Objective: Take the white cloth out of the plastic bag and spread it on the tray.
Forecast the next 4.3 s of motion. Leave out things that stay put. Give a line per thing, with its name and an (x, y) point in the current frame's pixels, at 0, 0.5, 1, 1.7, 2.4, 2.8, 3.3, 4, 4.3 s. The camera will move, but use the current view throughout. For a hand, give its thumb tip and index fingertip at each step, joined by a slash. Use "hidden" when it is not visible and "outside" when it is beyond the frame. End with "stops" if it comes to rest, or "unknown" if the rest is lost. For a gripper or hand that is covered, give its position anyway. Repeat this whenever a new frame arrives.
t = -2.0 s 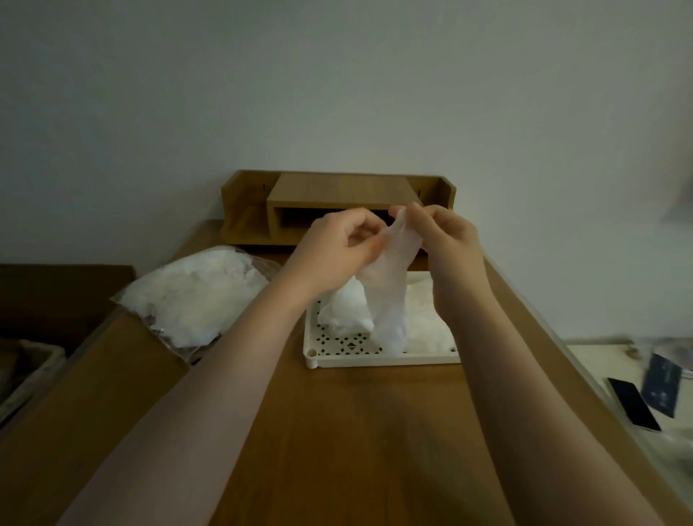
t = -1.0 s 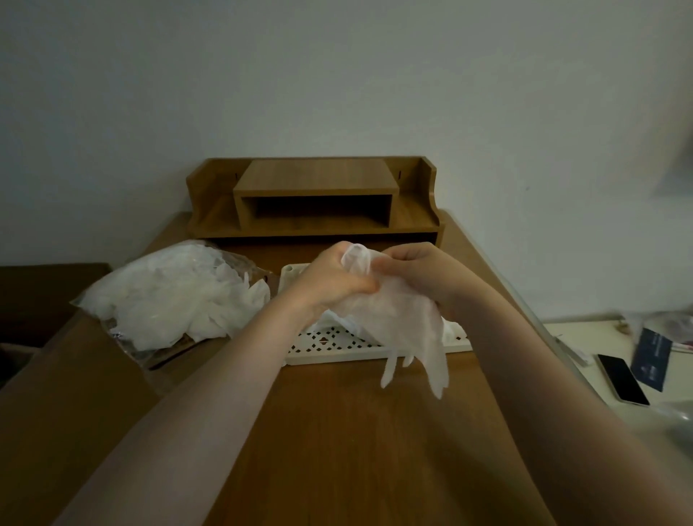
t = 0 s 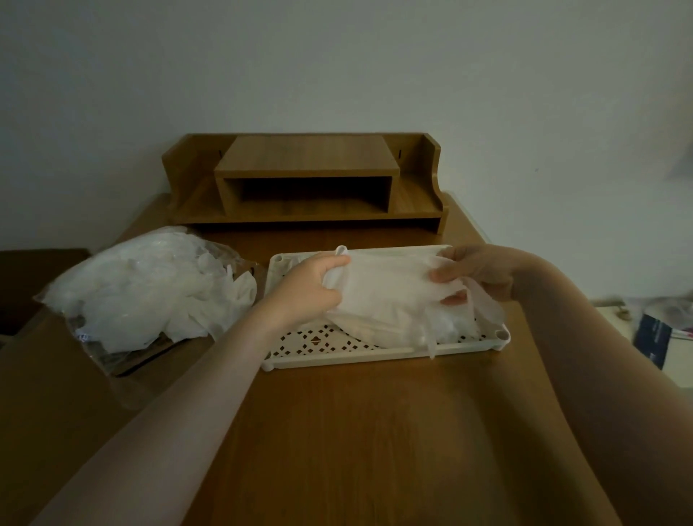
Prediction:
white translucent glove: (398, 291) (391, 286) (377, 289) (412, 290) stops
left hand: (332, 290)/(350, 248) (321, 293)/(331, 245) (368, 293)/(358, 263) (285, 259)/(298, 236) (218, 248)/(243, 265) (238, 263)/(236, 283) (210, 256)/(229, 298) (205, 272)/(204, 308) (210, 254)/(216, 255)
right hand: (422, 290)/(414, 288) (416, 258)/(424, 257) (349, 319)/(368, 264) (306, 274)/(310, 255) (255, 262)/(253, 281) (247, 269)/(262, 257) (257, 263)/(255, 270) (305, 246)/(278, 251) (275, 259)/(266, 263)

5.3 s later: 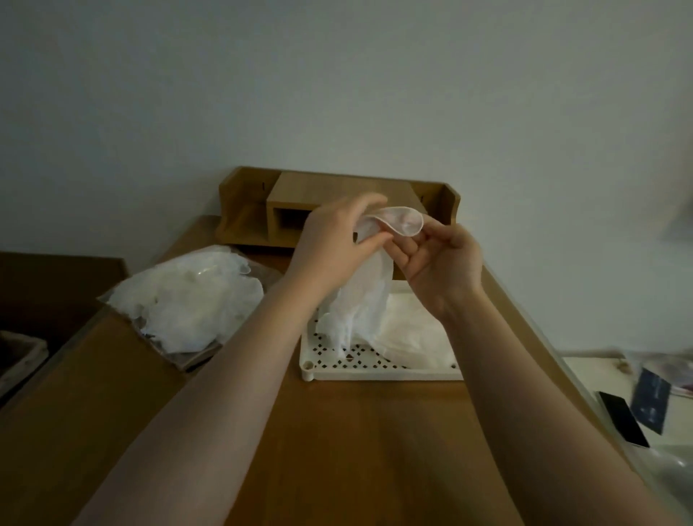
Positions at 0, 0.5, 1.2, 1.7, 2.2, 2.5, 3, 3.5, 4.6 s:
white translucent glove: (363, 287) (425, 285) (428, 315) (411, 314) (396, 319) (402, 322) (419, 317) (419, 317) hidden
white translucent glove: hidden hidden hidden (282, 311) (282, 311) (282, 311) (282, 311) (266, 312) (412, 292)
left hand: (392, 229)/(387, 189) (403, 205)/(412, 217) (380, 276)/(375, 290) (349, 282)/(343, 277) (395, 321)/(381, 293) (405, 341)/(367, 290) (281, 265)/(290, 255) (253, 262)/(255, 250) (355, 247)/(368, 249)
right hand: (419, 228)/(400, 218) (437, 260)/(434, 269) (414, 287)/(418, 293) (437, 287)/(438, 290) (395, 330)/(399, 298) (414, 352)/(432, 295) (310, 292)/(303, 279) (287, 290)/(284, 293) (441, 281)/(425, 254)

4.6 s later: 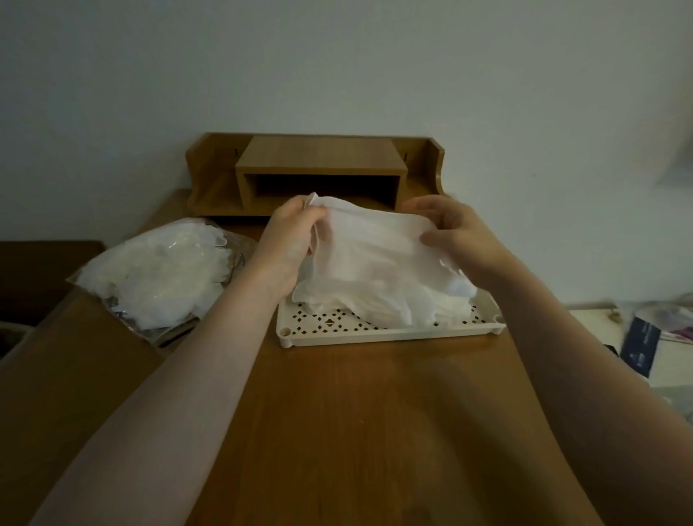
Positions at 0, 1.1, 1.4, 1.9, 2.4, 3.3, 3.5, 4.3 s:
white translucent glove: (381, 249) (411, 267) (403, 266) (379, 280) stops
left hand: (324, 207)/(339, 208) (344, 249)/(365, 250) (333, 251)/(347, 244) (374, 283)/(354, 254) (362, 286)/(335, 250) (232, 280)/(223, 262) (238, 291)/(242, 263) (291, 261)/(265, 203)
right hand: (419, 238)/(400, 210) (430, 240)/(433, 248) (424, 237)/(426, 243) (364, 311)/(371, 259) (380, 285)/(409, 250) (221, 302)/(239, 282) (238, 299)/(246, 305) (326, 207)/(317, 213)

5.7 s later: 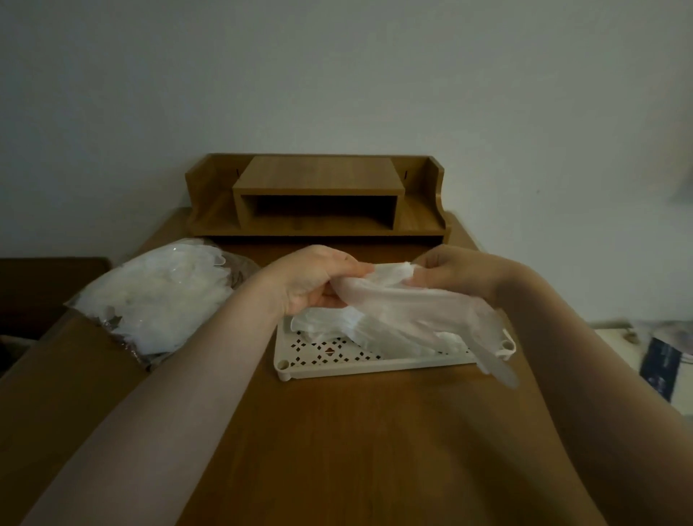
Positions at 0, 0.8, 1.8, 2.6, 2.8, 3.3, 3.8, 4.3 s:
white translucent glove: (422, 307) (397, 300) (379, 300) (397, 306) stops
white translucent glove: hidden hidden hidden hidden hidden hidden (235, 300) (279, 285)
bunch of white gloves: hidden hidden hidden hidden hidden (213, 313) (165, 325) (204, 319)
left hand: (377, 272)/(374, 277) (337, 270)/(319, 273) (382, 305)/(358, 274) (236, 306)/(236, 301) (239, 325)/(222, 301) (195, 266)/(206, 274) (219, 280)/(224, 280) (272, 293)/(270, 281)
right hand: (388, 278)/(398, 298) (415, 260)/(418, 267) (380, 317)/(390, 276) (244, 300)/(246, 309) (245, 316)/(249, 327) (213, 316)/(230, 298) (238, 267)/(236, 278) (308, 259)/(296, 268)

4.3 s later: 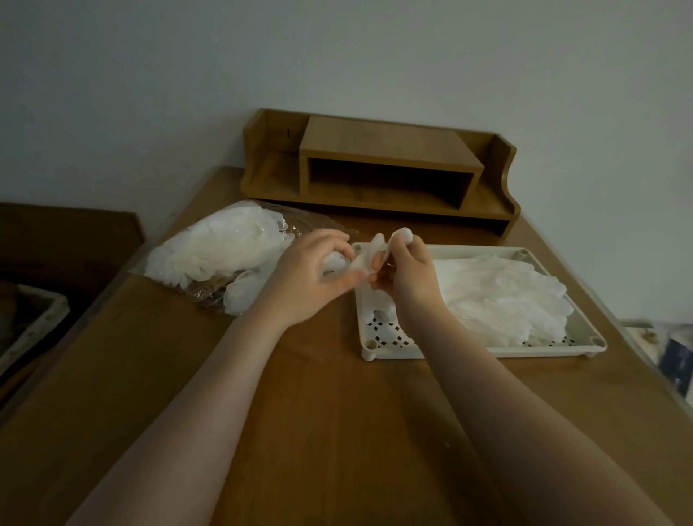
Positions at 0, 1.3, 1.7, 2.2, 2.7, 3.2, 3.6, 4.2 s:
white translucent glove: (366, 260) (621, 287) (595, 270) (576, 275) (537, 289) (504, 285) (493, 289) (599, 302)
left hand: (363, 269)/(356, 255) (484, 239)/(481, 252) (460, 214)/(460, 219) (427, 245)/(443, 257) (409, 279)/(412, 284) (457, 299)/(431, 257) (428, 293)/(407, 250) (299, 268)/(306, 248)
right hand: (399, 234)/(383, 243) (522, 232)/(522, 249) (541, 250)/(525, 256) (525, 268)/(516, 264) (499, 302)/(496, 320) (443, 316)/(456, 263) (471, 269)/(476, 261) (347, 285)/(333, 283)

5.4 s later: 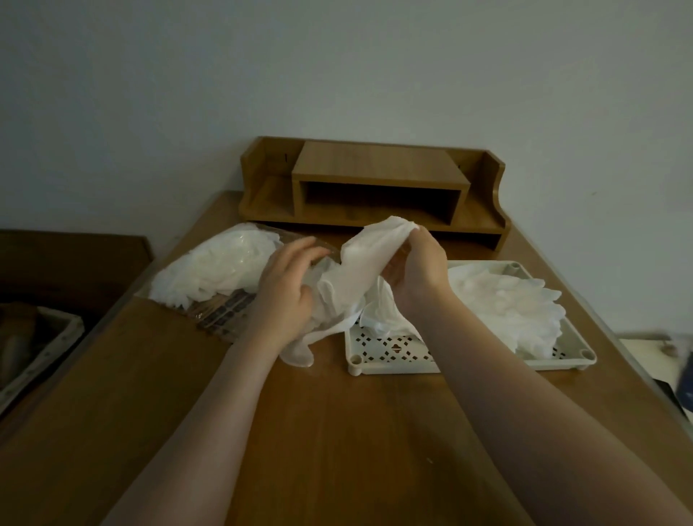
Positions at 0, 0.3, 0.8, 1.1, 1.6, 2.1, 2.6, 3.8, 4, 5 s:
white translucent glove: (363, 264) (407, 264) (418, 275) (457, 273) (466, 302) (499, 329) (541, 220) (461, 304) (454, 301) (438, 300)
bunch of white gloves: (314, 309) (308, 294) (275, 308) (298, 305) stops
left hand: (300, 277)/(320, 245) (374, 321)/(364, 300) (349, 278)/(344, 268) (442, 280)/(438, 288) (472, 283)/(468, 268) (456, 300)/(462, 289) (490, 202)/(491, 198) (425, 301)/(400, 315) (443, 276)/(439, 271) (422, 306)/(395, 269)
right hand: (400, 236)/(387, 225) (430, 229)/(425, 218) (445, 237)/(429, 228) (492, 244)/(487, 226) (489, 242)/(474, 231) (535, 284)/(534, 296) (594, 180)/(587, 192) (499, 299)/(500, 325) (466, 295)/(461, 276) (444, 323)/(469, 273)

